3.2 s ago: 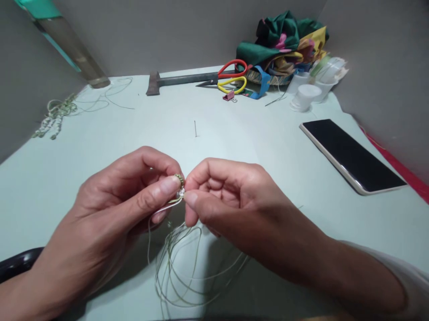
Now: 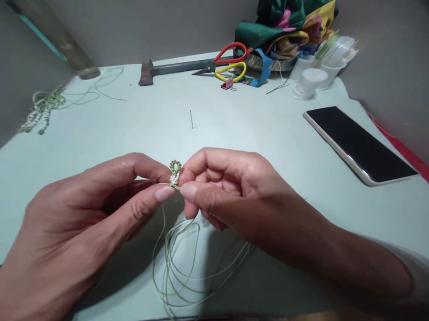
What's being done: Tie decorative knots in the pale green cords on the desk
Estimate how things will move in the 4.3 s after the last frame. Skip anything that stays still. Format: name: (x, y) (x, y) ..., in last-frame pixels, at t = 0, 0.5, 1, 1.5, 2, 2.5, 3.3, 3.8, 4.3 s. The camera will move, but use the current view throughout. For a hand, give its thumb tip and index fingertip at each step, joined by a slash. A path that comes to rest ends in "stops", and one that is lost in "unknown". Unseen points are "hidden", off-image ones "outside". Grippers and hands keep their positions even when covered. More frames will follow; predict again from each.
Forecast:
green and white knotted cord piece: (175, 179) (179, 183) (177, 185) (75, 145) hidden (193, 148) (192, 123) (193, 128) (192, 134)
right hand: (179, 191)/(183, 200) (178, 198)/(196, 210) (184, 194)/(196, 211) unknown

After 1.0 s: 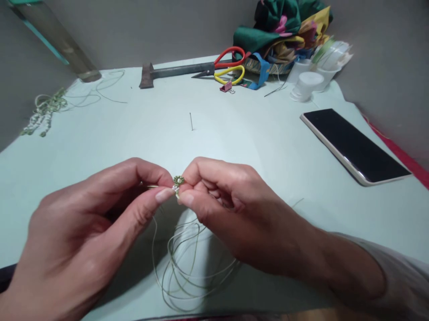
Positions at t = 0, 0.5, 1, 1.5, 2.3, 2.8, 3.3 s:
green and white knotted cord piece: (178, 187) (85, 152) hidden (193, 151) (191, 126) (192, 131) (192, 137)
left hand: (170, 189)/(169, 197) (96, 147)/(100, 167) unknown

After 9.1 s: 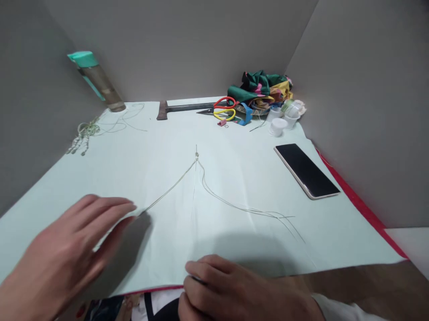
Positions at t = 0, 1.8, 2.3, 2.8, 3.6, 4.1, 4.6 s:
left hand: (127, 213)/(144, 207) (181, 179)/(203, 164) (180, 179)/(204, 168) (177, 182)/(201, 171) (179, 186)/(200, 172) (177, 188)/(203, 179) (188, 197)/(208, 200)

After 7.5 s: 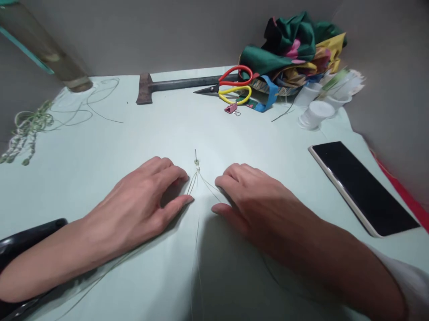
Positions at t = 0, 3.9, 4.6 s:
right hand: (221, 200)/(226, 204) (224, 275)/(207, 270) unknown

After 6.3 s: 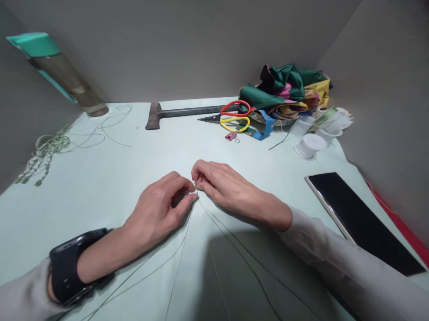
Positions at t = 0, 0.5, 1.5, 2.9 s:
left hand: (194, 191)/(190, 197) (186, 186)/(193, 192) (193, 190)/(189, 199) (193, 194)/(192, 202)
right hand: (200, 181)/(198, 184) (202, 180)/(197, 178) (193, 179)/(193, 177) (200, 203)/(197, 202)

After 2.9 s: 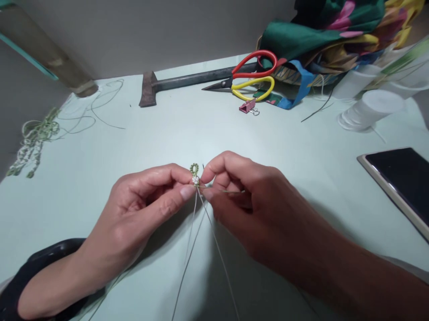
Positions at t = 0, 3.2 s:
green and white knotted cord piece: (196, 179) (206, 195)
left hand: (197, 187)/(197, 196) (199, 205)/(194, 203)
right hand: (208, 197)/(204, 197) (196, 199)/(224, 200)

